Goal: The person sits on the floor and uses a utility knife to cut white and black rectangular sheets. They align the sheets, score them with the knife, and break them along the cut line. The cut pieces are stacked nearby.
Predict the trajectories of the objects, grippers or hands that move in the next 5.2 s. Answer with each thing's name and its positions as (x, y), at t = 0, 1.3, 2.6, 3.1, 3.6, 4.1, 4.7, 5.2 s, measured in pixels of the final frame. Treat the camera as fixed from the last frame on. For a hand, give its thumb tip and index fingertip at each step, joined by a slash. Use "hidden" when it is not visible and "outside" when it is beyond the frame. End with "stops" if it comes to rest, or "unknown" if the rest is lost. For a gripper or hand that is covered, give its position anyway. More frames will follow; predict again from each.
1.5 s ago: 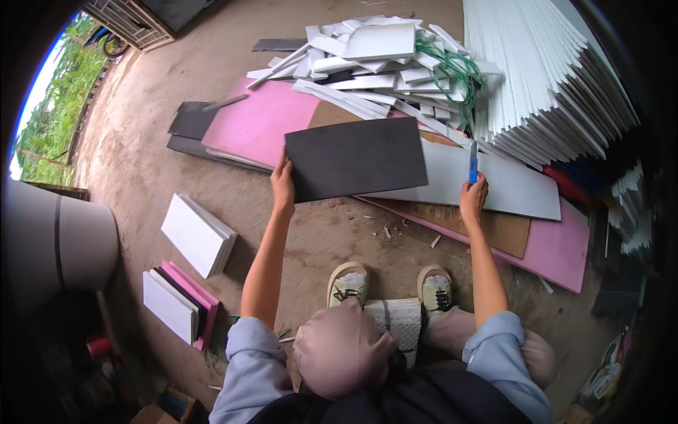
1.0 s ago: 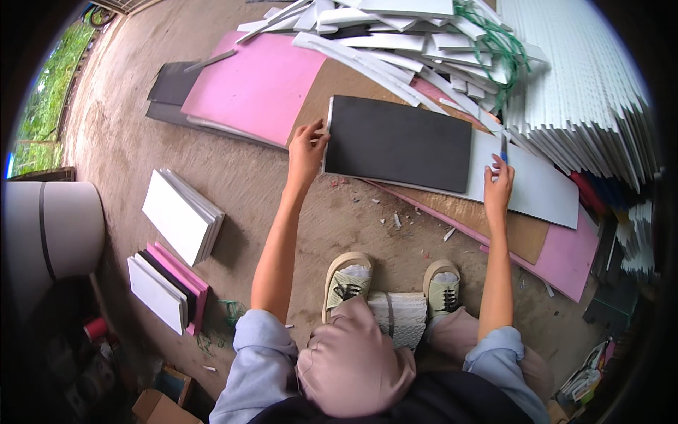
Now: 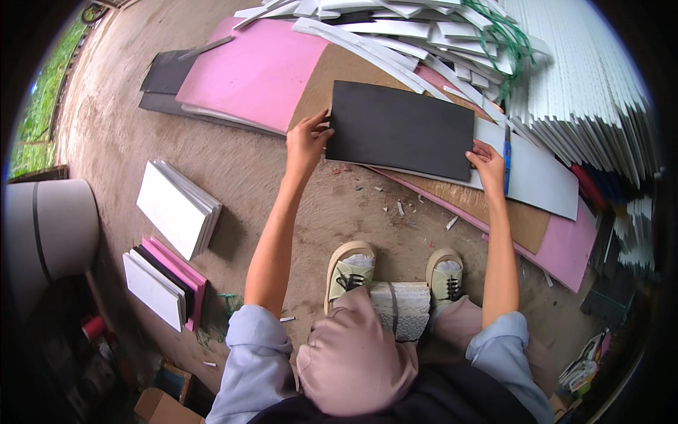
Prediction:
black rectangular template sheet: (400, 129) (422, 139) (459, 130) (461, 132) (457, 135) (453, 138) (453, 132) (458, 128)
blue utility knife: (507, 159) (507, 159) (496, 161) (481, 157) (473, 137) (462, 197) (486, 164) (472, 148)
left hand: (329, 131)/(328, 110) (324, 129)/(325, 109) (437, 183)/(457, 131) (440, 184)/(459, 132) unknown
right hand: (467, 154)/(474, 142) (453, 151)/(462, 141) (487, 162)/(485, 167) (473, 156)/(475, 157) (466, 133)/(473, 134) (456, 186)/(461, 185) (479, 159)/(481, 162) (466, 134)/(465, 137)

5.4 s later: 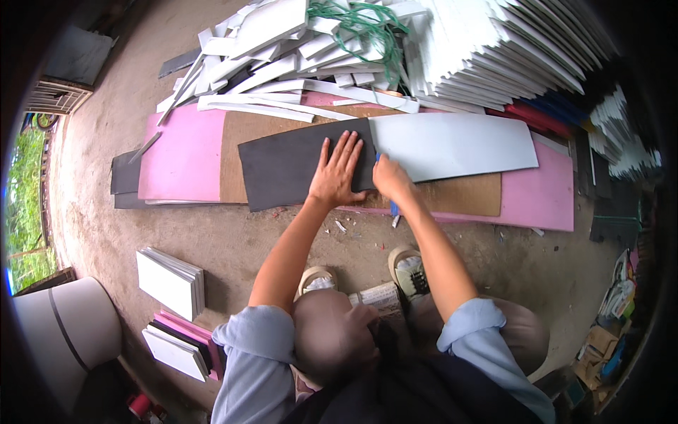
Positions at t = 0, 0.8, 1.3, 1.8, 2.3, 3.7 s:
black rectangular template sheet: (305, 163) (309, 161) (305, 162) (303, 164) (272, 162) (185, 177)
blue utility knife: (386, 182) (380, 141) (382, 171) (395, 217) (391, 151) (423, 132)
long white foam sheet: (424, 146) (424, 146) (424, 146) (424, 146) (424, 146) (380, 159)
left hand: (366, 194)/(359, 141) (367, 195)/(360, 142) (364, 193)/(358, 140) (365, 189)/(358, 138) (350, 181)/(346, 151) (331, 165)/(322, 134)
right hand: (379, 166)/(382, 165) (379, 143)/(387, 144) (374, 150)/(378, 149) (386, 203)/(393, 204) (388, 150)/(391, 155) (416, 136)/(417, 128)

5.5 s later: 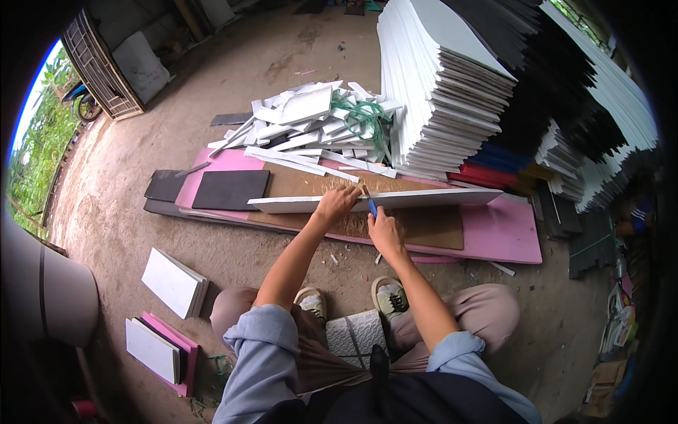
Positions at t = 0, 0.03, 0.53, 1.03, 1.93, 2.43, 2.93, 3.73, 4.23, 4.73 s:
black rectangular template sheet: (230, 190) (230, 190) (230, 190) (230, 190) (230, 190) (230, 190) (230, 190) (219, 201) (270, 201) (274, 202)
blue utility knife: (373, 210) (374, 210) (373, 210) (372, 204) (373, 238) (385, 182) (311, 174) (315, 191) (331, 180) (331, 190)
long white foam sheet: (376, 199) (377, 199) (376, 196) (377, 198) (373, 204) (430, 190) (420, 192) stops
short white foam panel: hidden hidden hidden hidden hidden (278, 105) (280, 157) (287, 201) (300, 192) (301, 190)
left hand: (357, 199)/(357, 193) (357, 199)/(357, 193) (357, 193)/(359, 185) (360, 195)/(359, 186) (358, 196)/(359, 189) (222, 110)/(224, 112) (287, 209)/(277, 201) (212, 227)/(207, 225) (257, 227)/(251, 220) (268, 224)/(254, 218)
right hand: (370, 214)/(380, 215) (370, 216)/(380, 218) (368, 208)/(374, 208) (368, 205)/(374, 206) (366, 228)/(370, 230) (374, 169)/(378, 177) (296, 175)/(303, 169) (309, 202)/(315, 197) (334, 186)/(342, 180) (310, 200)/(308, 192)

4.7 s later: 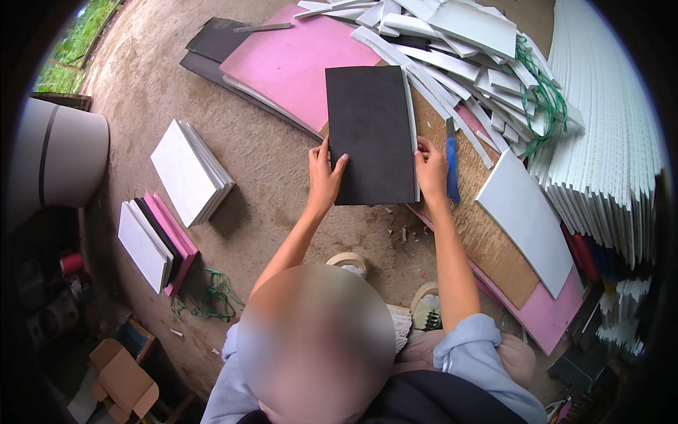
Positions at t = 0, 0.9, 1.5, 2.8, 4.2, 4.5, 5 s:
blue utility knife: (452, 164) (452, 164) (452, 164) (450, 150) (419, 235) (428, 237) (404, 113)
left hand: (345, 156)/(328, 135) (336, 163)/(324, 148) (327, 161)/(320, 148) (385, 185)/(385, 115) (388, 178)/(385, 112) (384, 176)/(377, 109) (385, 186)/(378, 114)
right hand: (416, 152)/(419, 139) (414, 158)/(414, 144) (410, 156)/(410, 144) (446, 157)/(467, 148) (413, 208)/(421, 209) (428, 233)/(432, 231) (393, 88)/(401, 90)

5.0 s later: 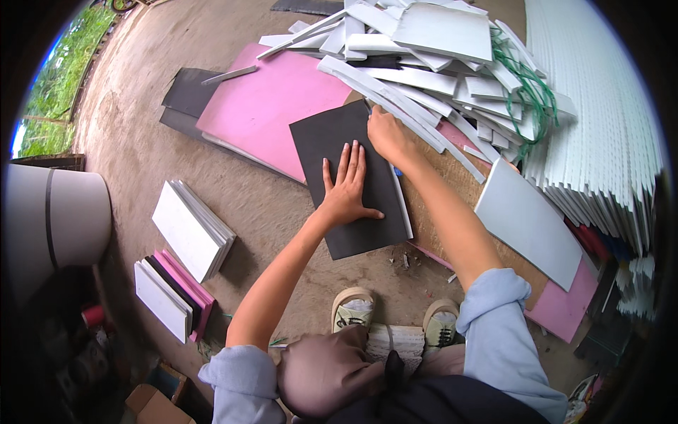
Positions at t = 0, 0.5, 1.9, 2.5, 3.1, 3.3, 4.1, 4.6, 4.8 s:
black rectangular template sheet: (349, 178) (348, 175) (350, 174) (358, 176) (354, 169) (360, 171) (350, 256) stops
blue utility knife: (386, 143) (414, 241) (421, 259) (429, 184) (427, 177) (442, 171) (585, 236) (559, 254) (549, 260)
short white foam panel: (400, 196) (400, 196) (400, 196) (400, 196) (389, 185) (398, 210) (534, 380) (497, 364) (486, 347)
left hand: (379, 220)/(359, 149) (380, 212)/(359, 145) (380, 209)/(359, 142) (385, 189)/(362, 141) (397, 201)/(360, 137) (415, 196)/(380, 129) (425, 86)/(367, 54) (453, 202)/(421, 167) (433, 186)/(403, 152)
right hand: (371, 117)/(379, 116) (406, 215)/(408, 208) (415, 239)/(418, 235) (414, 185)/(428, 175) (407, 174)/(421, 163) (421, 170)/(438, 157) (561, 219)/(578, 209) (554, 250)/(560, 212) (545, 254)/(548, 222)

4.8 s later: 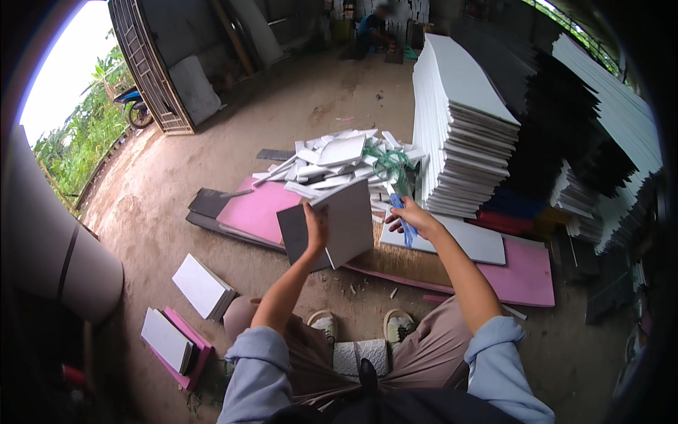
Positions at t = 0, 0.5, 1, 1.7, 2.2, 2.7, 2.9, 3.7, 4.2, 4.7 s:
blue utility knife: (402, 214) (379, 205) (370, 212) (368, 208) (370, 212) (369, 221) (373, 224) (370, 273) (374, 287) (420, 203)
short white foam panel: (345, 223) (331, 221) (334, 226) (336, 224) (336, 225) (334, 226) (337, 226) (337, 212) (336, 222) (329, 213)
left hand: (327, 207)/(312, 199) (313, 207)/(306, 192) (340, 207)/(334, 186) (346, 195)/(348, 186) (350, 200)/(350, 190) (348, 204)/(348, 192) (358, 202)/(353, 190) (361, 201)/(354, 196) (359, 199)/(352, 191) (307, 175)/(303, 170)
right hand: (392, 209)/(393, 201) (374, 203)/(378, 208) (363, 214)/(372, 210) (365, 211)/(373, 206) (367, 217)/(374, 203) (365, 224)/(374, 222) (369, 224)/(376, 221) (362, 264)/(369, 258) (367, 281)/(375, 273) (410, 203)/(413, 196)

